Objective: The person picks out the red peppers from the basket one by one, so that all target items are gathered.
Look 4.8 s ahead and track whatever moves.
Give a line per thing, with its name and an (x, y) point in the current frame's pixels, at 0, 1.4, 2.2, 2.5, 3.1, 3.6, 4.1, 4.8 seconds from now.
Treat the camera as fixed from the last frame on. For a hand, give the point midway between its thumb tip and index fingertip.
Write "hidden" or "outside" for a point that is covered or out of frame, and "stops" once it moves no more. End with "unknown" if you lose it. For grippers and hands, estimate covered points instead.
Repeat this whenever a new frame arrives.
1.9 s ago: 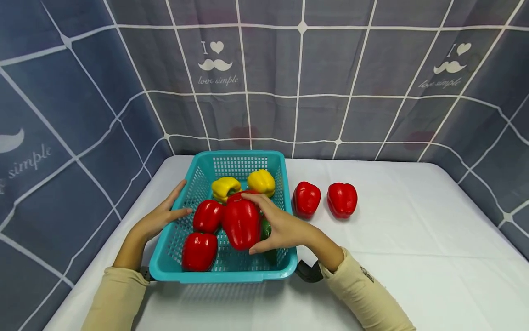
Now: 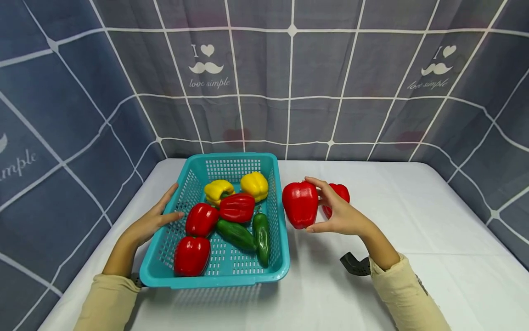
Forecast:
red bell pepper: (300, 204) (347, 189) (366, 189) (366, 192) (366, 197) (366, 200) stops
right hand: (304, 205) (353, 190) (371, 191) (371, 193) (371, 198) (372, 201) stops

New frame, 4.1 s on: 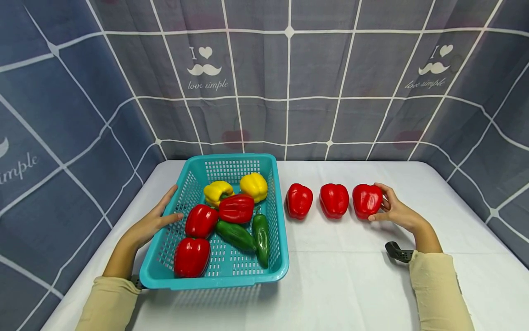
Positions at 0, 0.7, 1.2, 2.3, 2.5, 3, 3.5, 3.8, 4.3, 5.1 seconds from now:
right hand: (373, 201) (373, 201) (373, 202) (378, 202) (378, 201) (377, 198) (374, 191) (361, 186) (350, 186) (294, 187)

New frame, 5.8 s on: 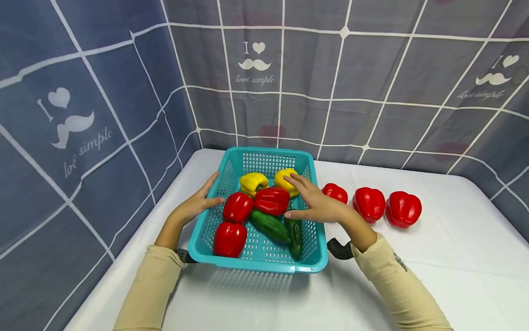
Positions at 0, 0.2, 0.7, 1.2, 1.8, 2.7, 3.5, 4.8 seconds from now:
red bell pepper: (230, 240) (230, 240) (230, 240) (230, 240) (230, 240) (227, 238) (231, 237) (263, 226)
right hand: (283, 197) (273, 207) (256, 230) (247, 240) (234, 236) (225, 239) (226, 241) (262, 228)

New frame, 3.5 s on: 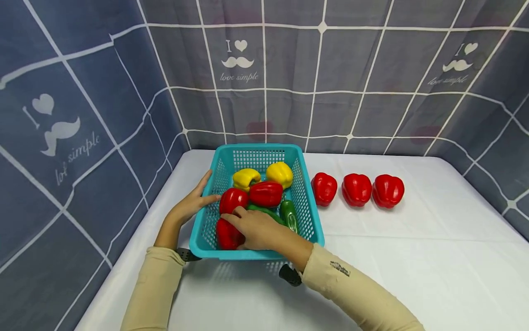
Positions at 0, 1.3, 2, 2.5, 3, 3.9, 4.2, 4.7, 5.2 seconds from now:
red bell pepper: (230, 233) (262, 218) (281, 207) (300, 197) (312, 190) (334, 188) (335, 193) (331, 201) (330, 209)
right hand: (226, 237) (260, 220) (280, 209) (299, 199) (312, 193) (335, 191) (337, 196) (331, 205) (328, 212)

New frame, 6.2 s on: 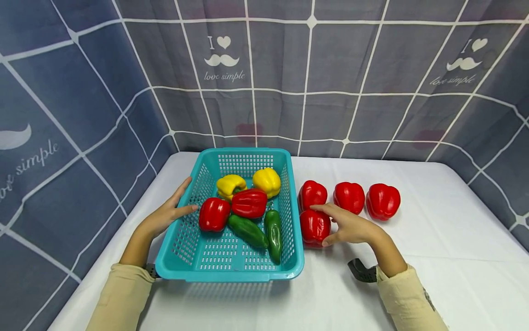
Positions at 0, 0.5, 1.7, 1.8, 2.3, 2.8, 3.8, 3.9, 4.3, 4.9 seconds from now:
red bell pepper: (314, 227) (316, 229) (298, 243) stops
right hand: (316, 228) (318, 229) (319, 226) (320, 225) (316, 204) (264, 175) (210, 209) (210, 212) (208, 217) (203, 220)

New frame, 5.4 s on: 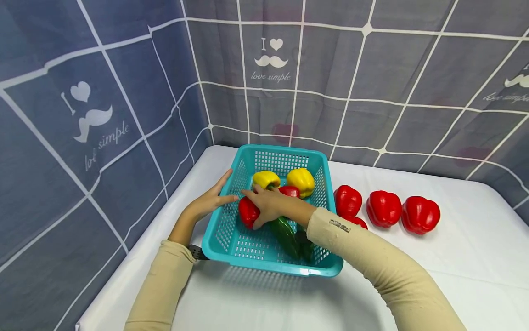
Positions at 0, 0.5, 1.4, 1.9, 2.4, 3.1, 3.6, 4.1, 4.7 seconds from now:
red bell pepper: (250, 211) (255, 207) (276, 198) (291, 195) (311, 193) (346, 195) (372, 207) (387, 217) (389, 232)
right hand: (243, 211) (251, 207) (272, 198) (289, 193) (310, 190) (347, 193) (374, 207) (389, 215) (389, 231)

